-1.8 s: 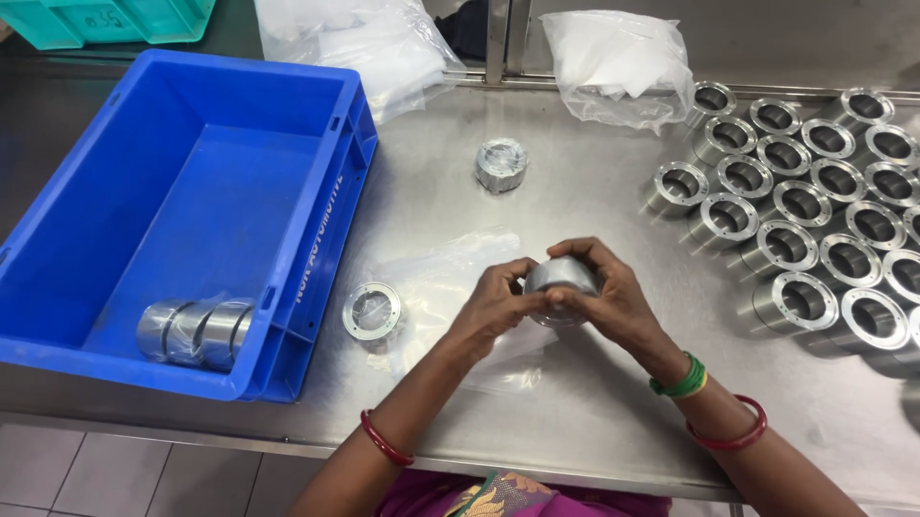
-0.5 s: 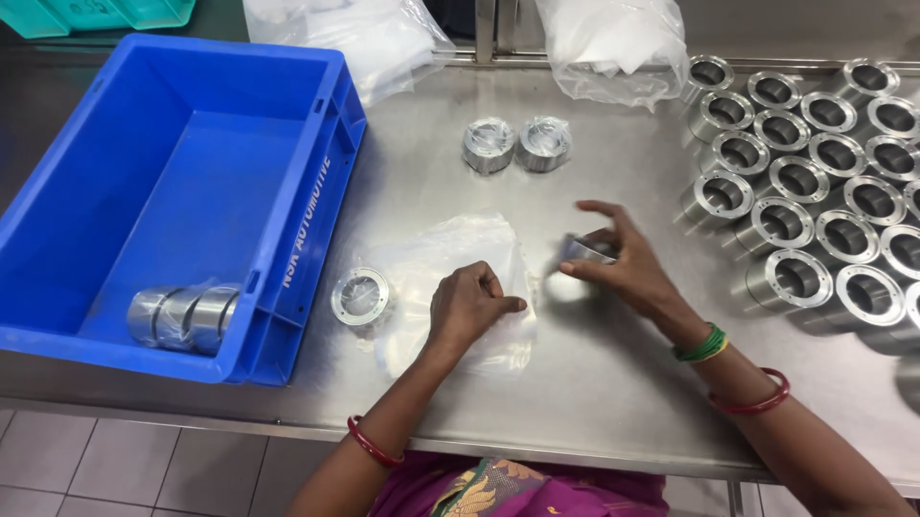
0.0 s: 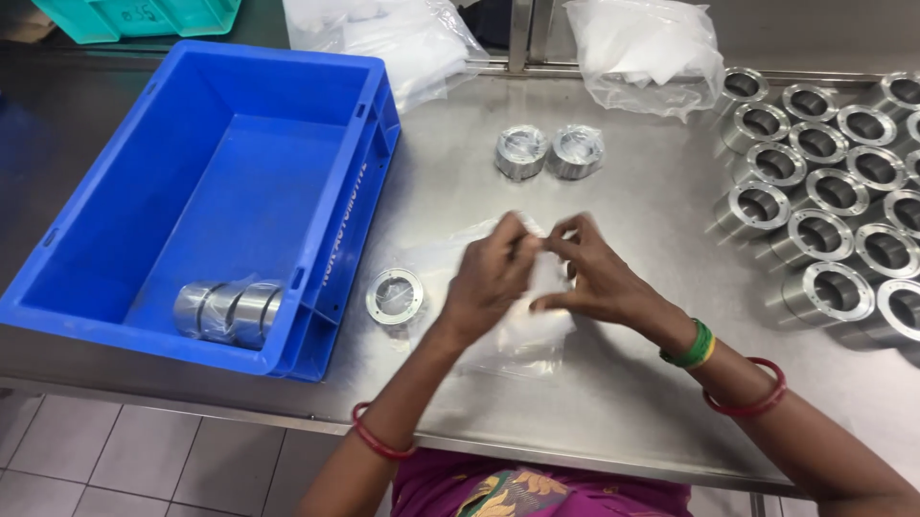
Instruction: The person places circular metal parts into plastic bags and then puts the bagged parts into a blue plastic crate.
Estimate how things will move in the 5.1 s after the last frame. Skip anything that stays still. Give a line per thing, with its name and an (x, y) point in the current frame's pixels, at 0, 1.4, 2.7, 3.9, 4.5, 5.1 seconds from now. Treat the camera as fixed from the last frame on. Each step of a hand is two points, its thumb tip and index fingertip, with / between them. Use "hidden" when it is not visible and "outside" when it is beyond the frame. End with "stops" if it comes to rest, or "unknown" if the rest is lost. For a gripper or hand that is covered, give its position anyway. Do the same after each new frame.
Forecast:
steel ring: (753, 210) (729, 219) (547, 328) (633, 170) stops
steel ring: (770, 168) (770, 168) (770, 168) (770, 168) (661, 266) (542, 297)
left hand: (534, 233)/(518, 246) (536, 310)/(532, 311) (564, 362)/(543, 286) (536, 316)/(543, 312) (531, 321)/(525, 310) (516, 293)/(507, 301)
right hand: (530, 294)/(531, 245) (690, 203)/(726, 206) (577, 325)/(565, 314) (651, 164)/(664, 169) (624, 282)/(662, 224) (551, 270)/(563, 269)

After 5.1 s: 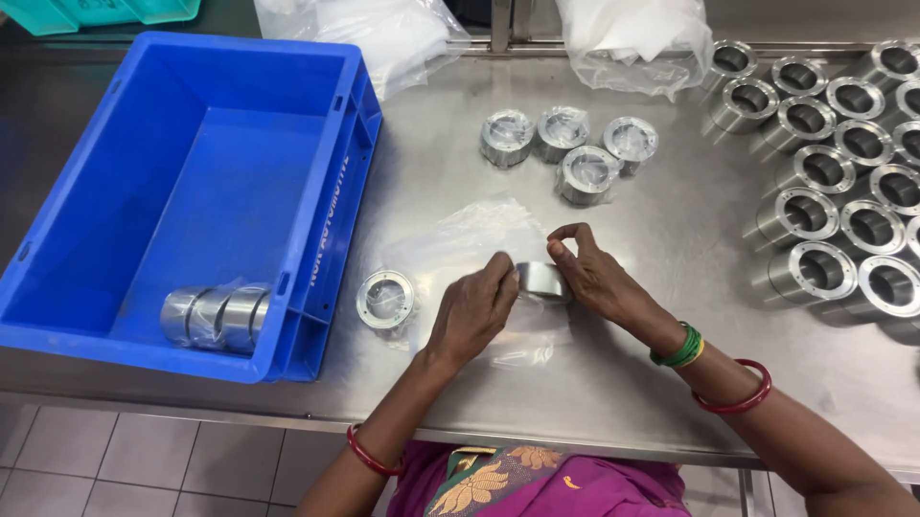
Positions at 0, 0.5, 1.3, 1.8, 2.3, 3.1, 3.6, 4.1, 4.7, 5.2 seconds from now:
steel ring: (540, 280) (563, 286) (637, 283) (657, 184) stops
steel ring: (799, 217) (799, 217) (799, 217) (803, 210) (646, 266) (596, 266) (565, 253) (665, 240) (689, 144) (689, 144)
steel ring: (816, 273) (816, 273) (816, 273) (816, 273) (816, 273) (816, 273) (816, 273) (816, 273) (788, 262) (666, 297)
left hand: (514, 276)/(505, 284) (578, 325)/(572, 258) (588, 317)/(560, 262) (534, 314)/(537, 315) (542, 301)/(532, 308) (597, 257)/(606, 226) (557, 264)/(542, 238) (599, 314)/(577, 265) (550, 285)/(538, 277) (565, 314)/(541, 314)
right hand: (549, 249)/(561, 247) (576, 308)/(575, 291) (635, 259)/(646, 237) (752, 181)/(794, 156) (612, 291)/(642, 238) (567, 277)/(575, 241) (581, 288)/(563, 271) (655, 215)/(681, 198) (745, 222)/(777, 210) (619, 321)/(654, 255)

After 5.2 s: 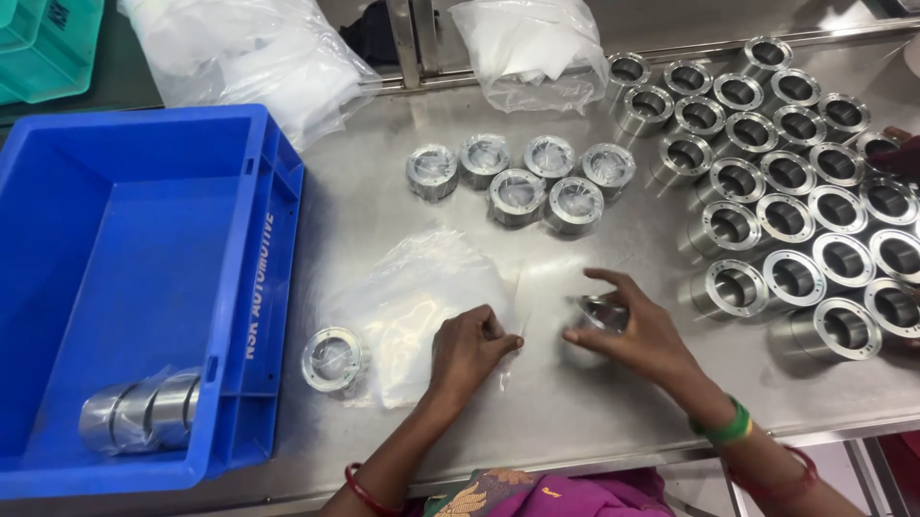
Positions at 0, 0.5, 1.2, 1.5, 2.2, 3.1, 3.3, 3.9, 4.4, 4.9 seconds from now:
steel ring: (601, 319) (505, 310) (479, 318) (487, 308) (528, 99) (416, 143) stops
steel ring: (730, 290) (730, 290) (730, 290) (730, 290) (730, 290) (553, 266) (545, 303) (478, 353) (478, 325) (478, 306)
left hand: (518, 343)/(496, 347) (491, 301)/(478, 311) (481, 351)/(460, 294) (501, 315)/(469, 294) (501, 342)/(502, 333) (500, 368)/(474, 373) (485, 333)/(479, 340) (463, 338)/(464, 351) (505, 331)/(501, 336) (485, 308)/(469, 288)
right hand: (569, 342)/(590, 271) (507, 274)/(520, 275) (513, 333)/(509, 333) (499, 350)/(508, 303) (510, 89)/(538, 74) (554, 304)/(551, 248) (540, 337)/(537, 259) (487, 358)/(503, 300) (493, 361)/(491, 312) (520, 338)/(491, 328)

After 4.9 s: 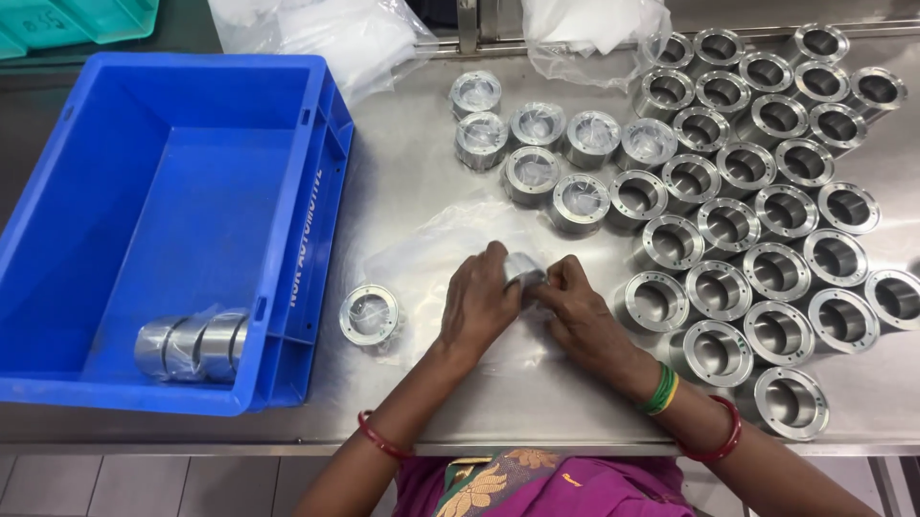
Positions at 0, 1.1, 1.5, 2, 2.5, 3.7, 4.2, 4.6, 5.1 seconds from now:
steel ring: (523, 273) (519, 98) stops
steel ring: (654, 303) (654, 303) (644, 314) (634, 349) (635, 308) (550, 300) (558, 200) (541, 180) (541, 180)
steel ring: (716, 353) (716, 353) (716, 353) (716, 353) (716, 353) (716, 353) (716, 353) (716, 353) (678, 380)
left hand: (520, 281)/(505, 260) (568, 329)/(541, 351) (570, 327)/(550, 308) (551, 327)/(535, 340) (551, 357)/(531, 356) (557, 316)/(536, 287) (600, 412)/(593, 347) (538, 350)/(542, 353) (550, 331)/(544, 334)
right hand: (553, 314)/(524, 301) (550, 140)/(563, 131) (612, 379)/(597, 300) (596, 386)/(592, 313) (602, 332)/(622, 266) (562, 343)/(561, 314) (563, 181)/(564, 168) (600, 209)/(603, 191) (624, 414)/(646, 341)

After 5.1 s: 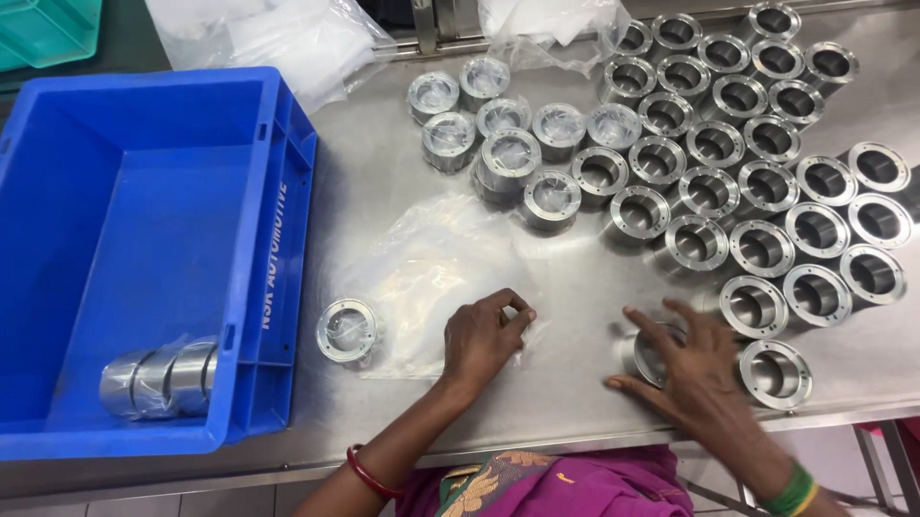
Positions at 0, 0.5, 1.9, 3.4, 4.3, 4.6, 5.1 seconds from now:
steel ring: (660, 353) (534, 316) (581, 97) (495, 111) stops
steel ring: (638, 215) (638, 215) (638, 215) (539, 331) (549, 299) (590, 282) (556, 120)
steel ring: (598, 174) (598, 174) (598, 174) (598, 174) (598, 174) (598, 174) (599, 212)
left hand: (531, 313)/(526, 317) (510, 302)/(500, 309) (530, 352)/(516, 340) (508, 337)/(501, 346) (551, 319)/(533, 289) (575, 310)/(550, 278) (496, 297)/(500, 286)
right hand: (609, 389)/(626, 315) (541, 297)/(560, 279) (591, 81)/(602, 62) (538, 352)/(541, 294) (566, 330)/(561, 314) (594, 276)/(613, 251) (569, 104)/(582, 106)

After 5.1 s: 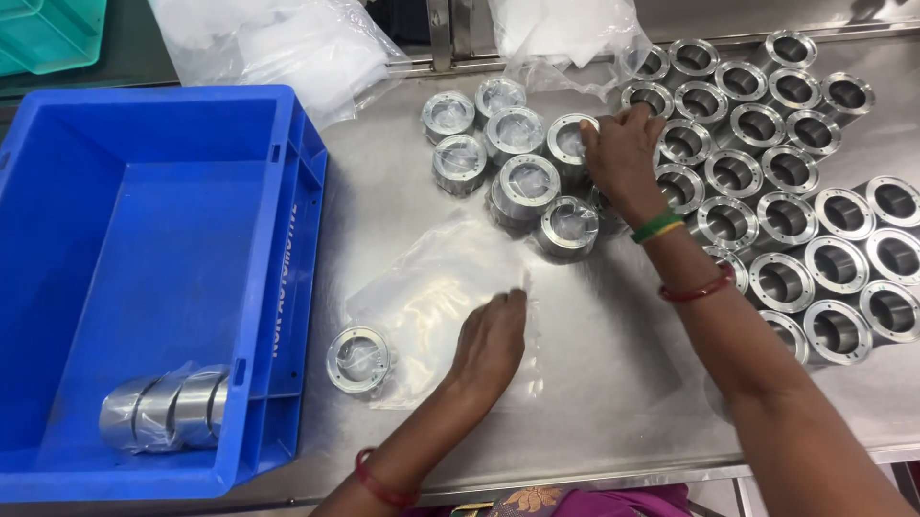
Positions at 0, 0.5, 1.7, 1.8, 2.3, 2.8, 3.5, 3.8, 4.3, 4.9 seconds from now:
steel ring: (613, 232) (614, 263) (546, 340) (557, 328) (641, 292) (618, 208) stops
steel ring: (726, 271) (726, 271) (726, 271) (726, 271) (726, 271) (726, 271) (645, 363) (585, 367) (537, 348) (594, 339)
left hand: (508, 314)/(513, 303) (539, 342)/(516, 326) (532, 371)/(528, 310) (548, 362)/(537, 329) (621, 396)/(591, 338) (523, 362)/(533, 357) (569, 346)/(561, 352) (543, 349)/(541, 359) (612, 359)/(601, 357) (589, 353)/(560, 315)
right hand: (584, 127)/(597, 130) (571, 281)/(601, 213) (575, 355)/(568, 349) (568, 366)/(571, 360) (646, 300)/(643, 271) (627, 252)/(644, 216) (593, 389)/(615, 326) (569, 376)/(580, 312) (561, 369)/(565, 333) (587, 381)/(594, 345)

